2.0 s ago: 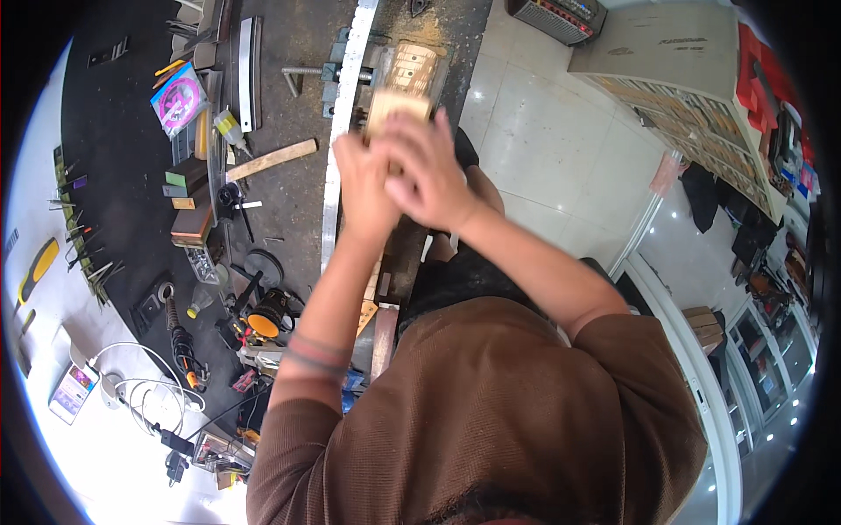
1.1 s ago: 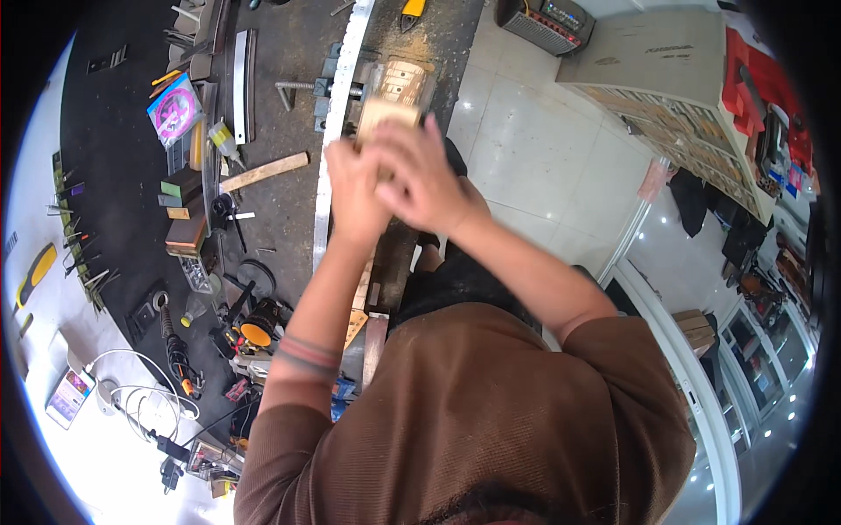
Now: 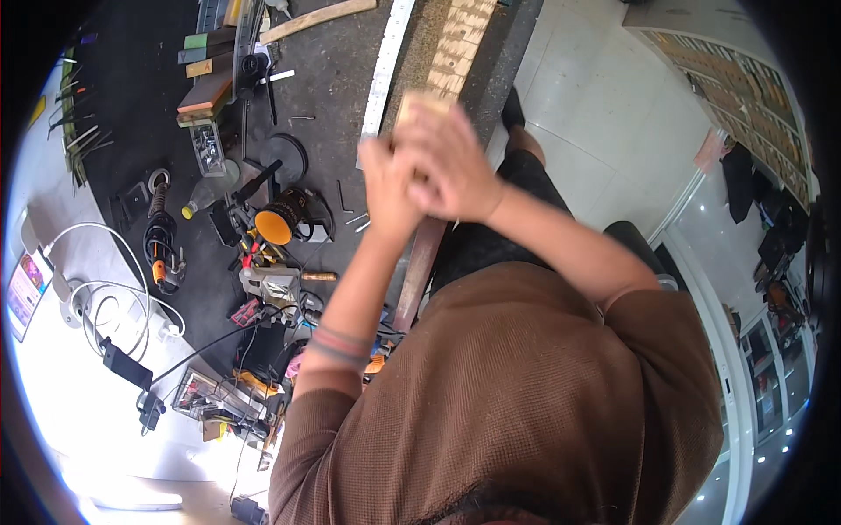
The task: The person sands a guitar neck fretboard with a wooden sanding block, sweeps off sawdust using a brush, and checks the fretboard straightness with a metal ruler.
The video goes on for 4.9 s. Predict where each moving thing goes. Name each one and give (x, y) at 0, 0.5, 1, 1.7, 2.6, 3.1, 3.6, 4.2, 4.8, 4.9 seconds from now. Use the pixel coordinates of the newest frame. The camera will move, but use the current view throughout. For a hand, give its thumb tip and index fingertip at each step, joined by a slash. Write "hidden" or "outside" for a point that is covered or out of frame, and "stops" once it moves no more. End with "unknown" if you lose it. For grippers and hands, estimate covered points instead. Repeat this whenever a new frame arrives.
wooden sanding block marked 14: (418, 129) (424, 84) (422, 93) (413, 60) (421, 122) (417, 84) hidden hidden (413, 155) (426, 80)
left hand: (438, 167)/(429, 150) (438, 134)/(429, 113) (435, 144)/(432, 124) (439, 103)/(432, 80) (432, 159)/(431, 133) (433, 130)/(430, 110) (435, 106)/(435, 84) (435, 110)/(434, 88) (428, 175)/(429, 158) (435, 128)/(436, 110)
right hand: (409, 179)/(399, 148) (415, 146)/(411, 124) (414, 156)/(407, 136) (413, 120)/(408, 98) (412, 173)/(408, 154) (409, 146)/(401, 123) (416, 110)/(413, 92) (415, 128)/(414, 110) (408, 191)/(408, 177) (415, 145)/(415, 129)

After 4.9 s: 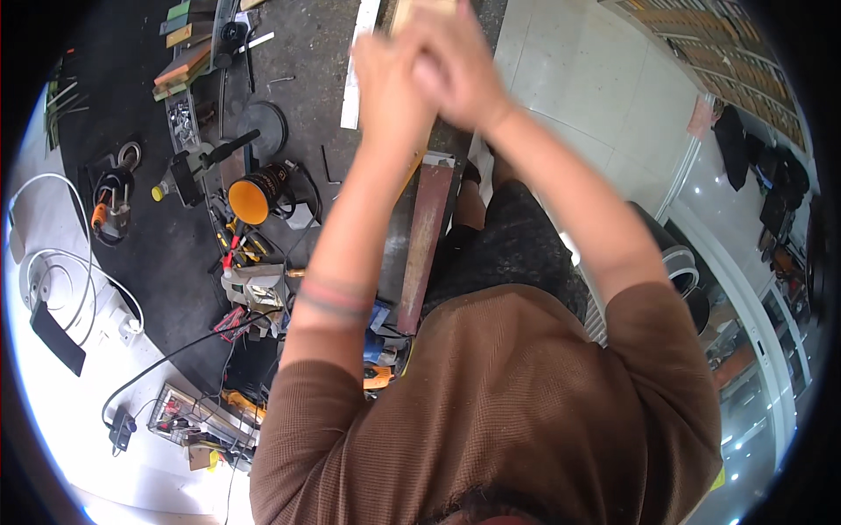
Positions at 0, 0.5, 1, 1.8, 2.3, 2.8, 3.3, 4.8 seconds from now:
wooden sanding block marked 14: (418, 24) hidden hidden (290, 43) stops
left hand: (431, 59)/(431, 41) (441, 5)/outside outside (351, 105)/(319, 88) (549, 204)/(532, 193) (601, 246)/(586, 244) (630, 240)/(611, 237) (605, 220)/(591, 221)
right hand: (411, 64)/(410, 52) (418, 13)/(416, 1) outside unknown

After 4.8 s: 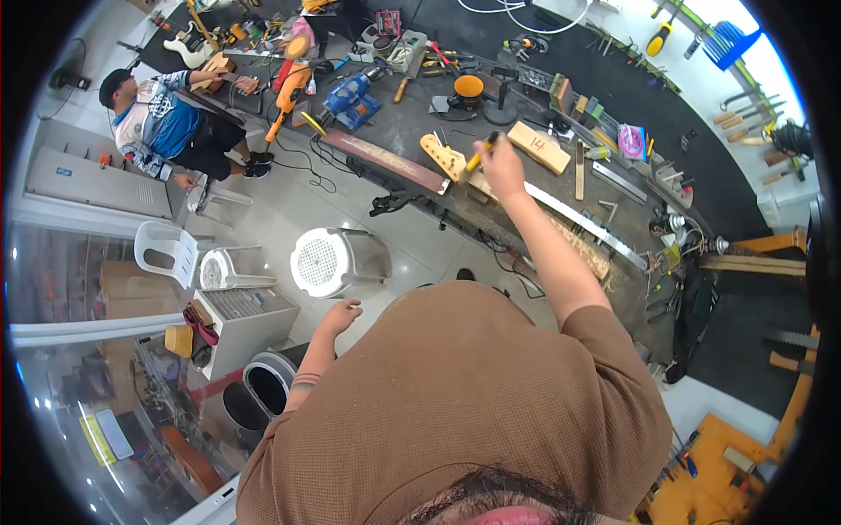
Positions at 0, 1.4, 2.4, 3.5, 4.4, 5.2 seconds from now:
yellow-handled paint brush: (476, 159) (503, 187) (490, 192) (613, 305) (643, 274) (643, 274)
long metal ruler: (578, 218) (578, 218) (578, 218) (578, 218) (571, 210) (545, 219)
left hand: (363, 307)/(360, 300) (511, 195)/(517, 184) (505, 198)/(500, 182) (636, 307)/(625, 302) (514, 173)/(520, 159) (481, 173)/(481, 170)
right hand: (475, 139)/(491, 140) (568, 344)/(567, 341) (579, 368)/(575, 364) (604, 331)/(627, 298) (618, 250)/(624, 242) (617, 273)/(619, 262)

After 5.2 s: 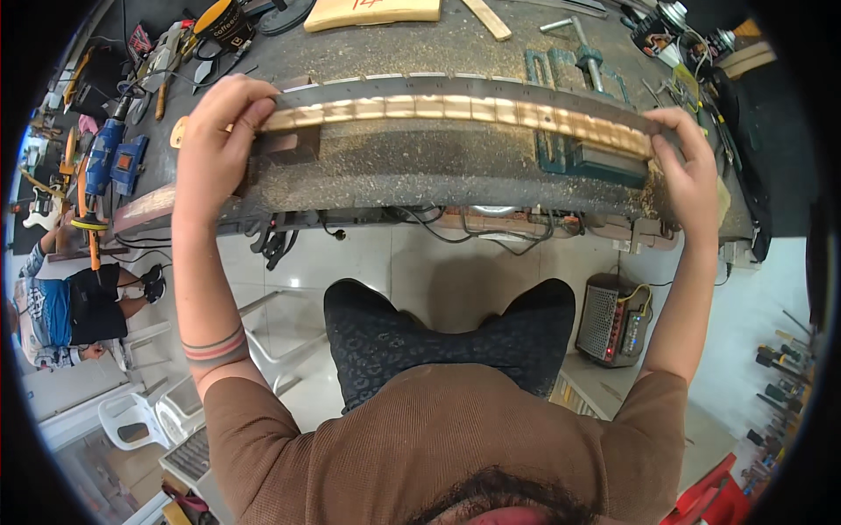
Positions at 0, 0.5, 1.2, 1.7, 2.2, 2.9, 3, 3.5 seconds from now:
long metal ruler: (460, 87) (460, 87) (396, 97) (436, 89) (437, 94) (494, 76) (487, 71) (508, 94)
left hand: (267, 98)/(266, 94) (270, 86)/(268, 75) (251, 89)/(256, 69) (239, 88)/(244, 70) (231, 91)/(233, 73) (265, 88)/(255, 92) (264, 87)/(252, 93) (253, 95)/(239, 96)
right hand: (659, 138)/(651, 115) (666, 131)/(659, 110) (665, 135)/(659, 120) (671, 140)/(665, 125) (678, 145)/(678, 121) (674, 112)/(668, 89) (677, 113)/(670, 90) (667, 115)/(660, 91)

